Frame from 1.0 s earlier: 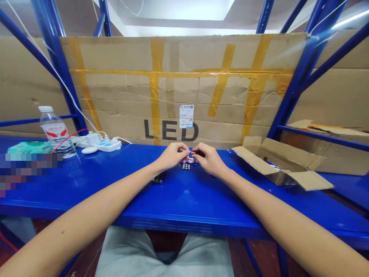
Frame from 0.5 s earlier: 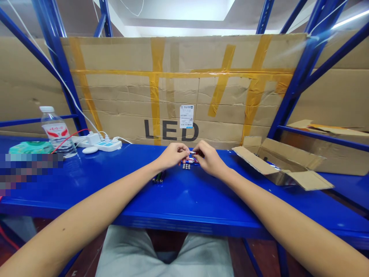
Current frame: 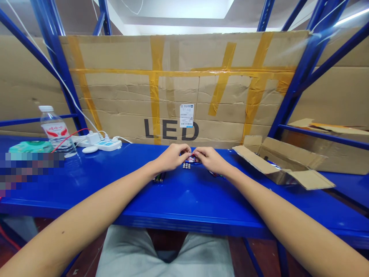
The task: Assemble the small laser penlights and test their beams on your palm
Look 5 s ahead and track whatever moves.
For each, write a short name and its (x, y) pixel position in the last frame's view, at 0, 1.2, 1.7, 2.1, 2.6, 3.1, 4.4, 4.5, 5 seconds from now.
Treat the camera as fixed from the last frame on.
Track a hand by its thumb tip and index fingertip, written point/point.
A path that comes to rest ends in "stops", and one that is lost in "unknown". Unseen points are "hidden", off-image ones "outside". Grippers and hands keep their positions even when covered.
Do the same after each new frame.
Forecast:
red laser penlight body: (187, 153) (187, 150) (189, 154) (183, 145) (178, 140) (178, 146) (186, 151) (186, 151) (188, 157)
left hand: (190, 154)/(191, 156) (191, 151)/(192, 151) (196, 168)/(197, 152) (194, 145)/(188, 145) (176, 129)/(182, 139) (178, 131)/(182, 139) (191, 150)/(192, 152) (191, 151)/(192, 151) (192, 154)/(193, 144)
right hand: (195, 153)/(195, 159) (193, 152)/(192, 154) (190, 151)/(194, 154) (208, 166)/(213, 166) (206, 172)/(210, 173) (194, 153)/(197, 155) (193, 150)/(198, 149) (193, 150)/(197, 150) (197, 148)/(198, 150)

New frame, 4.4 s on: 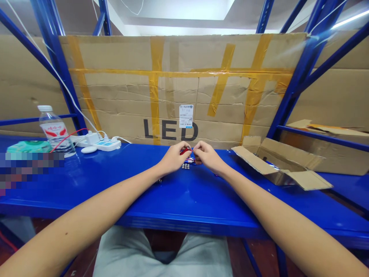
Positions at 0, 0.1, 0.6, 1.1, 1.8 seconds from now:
left hand: (191, 151)/(191, 152) (190, 151)/(191, 152) (191, 154)/(192, 144) (191, 152)/(191, 150) (184, 143)/(186, 145)
right hand: (192, 150)/(197, 150) (193, 151)/(196, 150) (196, 149)/(197, 150) (195, 148)/(195, 152) (199, 146)/(197, 147)

